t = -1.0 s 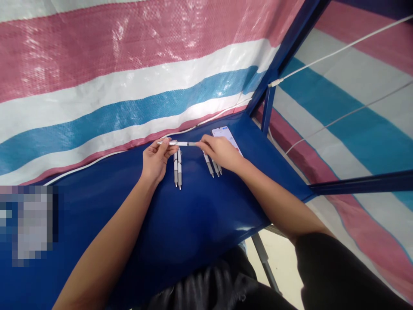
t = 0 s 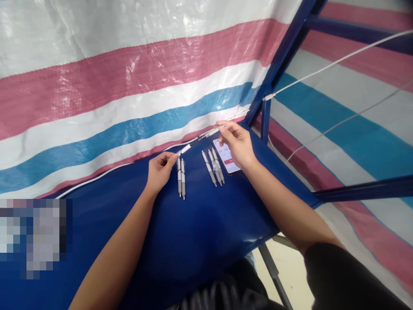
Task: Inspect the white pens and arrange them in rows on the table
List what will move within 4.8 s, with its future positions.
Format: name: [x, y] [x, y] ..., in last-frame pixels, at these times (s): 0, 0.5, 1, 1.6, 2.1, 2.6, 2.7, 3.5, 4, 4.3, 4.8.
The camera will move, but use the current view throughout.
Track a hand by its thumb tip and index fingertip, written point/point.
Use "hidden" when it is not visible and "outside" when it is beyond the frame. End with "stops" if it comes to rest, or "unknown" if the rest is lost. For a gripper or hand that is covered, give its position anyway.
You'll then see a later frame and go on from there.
white pen with grey grip: [195, 142] [194, 143] [194, 153] [190, 156] [189, 156] [203, 177] [203, 176] [204, 161] stops
left hand: [179, 154]/[178, 159] [180, 155]/[178, 160] [183, 157]/[180, 160] [182, 156]/[180, 158] [181, 156]/[179, 157] [198, 170]/[195, 167] [201, 168]/[197, 163] [186, 161]/[184, 159] stops
right hand: [218, 125]/[215, 124] [215, 129]/[214, 129] [203, 141]/[212, 152] [200, 149]/[208, 157] [198, 155]/[205, 157] [201, 177]/[197, 168] [198, 179]/[193, 162] [199, 159]/[197, 142] [198, 159]/[197, 142] [198, 155]/[199, 141] [199, 158]/[198, 145]

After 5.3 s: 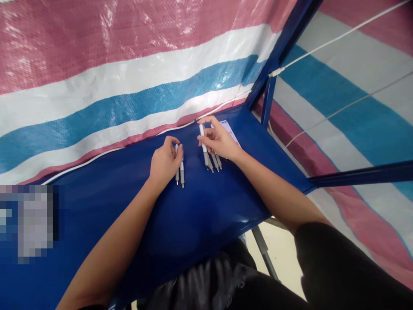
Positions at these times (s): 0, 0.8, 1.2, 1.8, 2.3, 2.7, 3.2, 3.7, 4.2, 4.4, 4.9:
white pen with grey grip: [204, 145] [203, 146] [202, 147] [203, 149] [200, 149] [202, 154] stops
white pen with grey grip: [181, 168] [182, 165] [180, 162] [173, 155] [166, 152] [167, 151] [169, 153] [171, 139] [172, 139] [171, 138] [178, 135]
left hand: [181, 147]/[178, 145] [185, 156]/[180, 159] [183, 150]/[177, 157] [176, 139]/[172, 150] [168, 134]/[169, 144] [168, 135]/[167, 145] [171, 139]/[165, 143] [171, 137]/[168, 134] [169, 131]/[165, 139] [168, 132]/[163, 140] [172, 137]/[170, 147]
right hand: [196, 139]/[198, 125] [196, 142]/[195, 126] [196, 139]/[197, 127] [196, 139]/[196, 129] [195, 141]/[196, 130] [197, 145]/[193, 130] [197, 142]/[198, 136] [184, 143]/[202, 157] [189, 143]/[197, 145] [190, 141]/[197, 144] [194, 135]/[201, 131]

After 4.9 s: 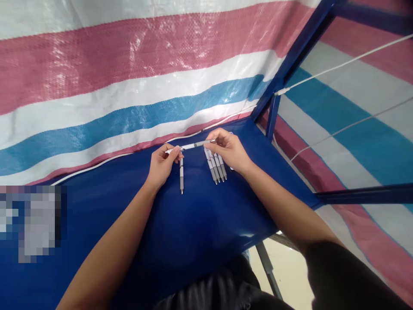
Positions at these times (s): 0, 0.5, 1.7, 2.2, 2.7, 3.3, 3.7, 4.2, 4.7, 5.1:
white pen with grey grip: [191, 146] [197, 146] [206, 140] [207, 141] [199, 149] [195, 153] [193, 153] [193, 153] [190, 151] [198, 166]
left hand: [181, 146]/[178, 155] [190, 153]/[187, 165] [189, 155]/[191, 162] [189, 155]/[192, 162] [193, 157]/[191, 163] [192, 154]/[188, 156] [192, 155]/[188, 155] [192, 155]/[188, 156] [184, 148]/[184, 147] [202, 150]/[194, 161]
right hand: [203, 145]/[209, 142] [211, 135]/[211, 133] [232, 117]/[229, 116] [230, 118]/[229, 117] [212, 134]/[212, 131] [208, 141]/[221, 154] [206, 146]/[215, 155] [206, 144]/[216, 155] [204, 151]/[211, 165] [194, 169]/[189, 141]

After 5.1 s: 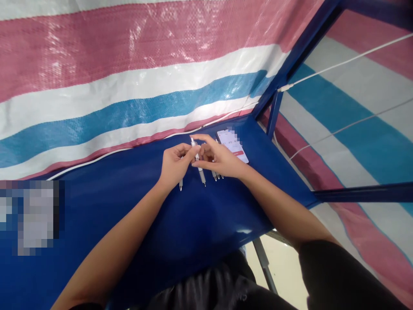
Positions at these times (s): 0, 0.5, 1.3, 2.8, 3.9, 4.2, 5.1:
white pen with grey grip: [198, 162] [204, 159] [207, 155] [211, 154] [206, 154] [210, 157] [209, 157]
white pen with grey grip: [181, 181] [181, 181] [181, 181] [184, 169] [184, 163] stops
left hand: [202, 146]/[194, 158] [190, 140]/[191, 150] [181, 147]/[184, 147] [181, 149]/[184, 146] [177, 146]/[178, 139] stops
right hand: [194, 165]/[189, 137] [197, 158]/[193, 136] [199, 153]/[198, 133] [201, 148]/[200, 131] [199, 152]/[198, 132] [201, 151]/[200, 134] [200, 150]/[201, 135]

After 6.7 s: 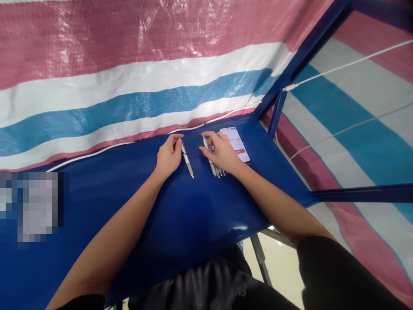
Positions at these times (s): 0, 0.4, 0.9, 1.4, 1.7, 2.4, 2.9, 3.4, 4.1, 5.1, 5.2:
white pen with grey grip: [187, 158] [188, 157] [193, 147] [190, 145] [191, 144] [192, 142] [204, 136] [199, 138] [195, 142] [187, 144] [187, 142]
left hand: [179, 141]/[183, 137] [183, 136]/[182, 135] [182, 134]/[188, 135] [181, 132]/[186, 139] [179, 132]/[184, 138] [181, 134]/[183, 138] [191, 143]/[192, 145] [190, 143]/[191, 142] [188, 141]/[185, 140] [179, 133]/[172, 128] [179, 132]/[173, 128]
right hand: [201, 148]/[199, 138] [199, 148]/[199, 146] [195, 151]/[212, 165] [200, 150]/[210, 155] [199, 147]/[209, 151] [200, 143]/[211, 140] [218, 122]/[221, 117] [208, 134]/[213, 131] [207, 135]/[212, 146] [196, 143]/[208, 160] [197, 143]/[208, 159]

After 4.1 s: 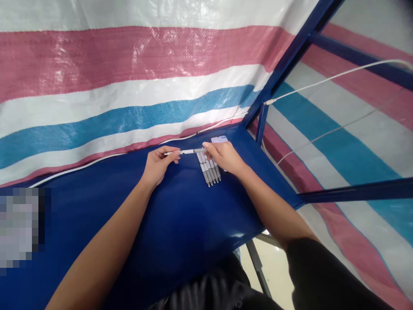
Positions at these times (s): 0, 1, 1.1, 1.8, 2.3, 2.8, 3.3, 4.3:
white pen with grey grip: [188, 152] [180, 154] [180, 152] [181, 163] [182, 165] [181, 161] [181, 157] [182, 148]
left hand: [181, 151]/[179, 150] [173, 143]/[165, 139] [173, 143]/[166, 139] [181, 143]/[176, 140] [180, 143]/[172, 144] [178, 140]/[169, 143] [172, 134]/[182, 140] [167, 135]/[163, 140]
right hand: [199, 145]/[205, 155] [189, 152]/[201, 168] [189, 152]/[201, 168] [214, 141]/[221, 151] [208, 159]/[216, 164] [186, 177]/[201, 180] [184, 181]/[198, 183] [194, 150]/[200, 157]

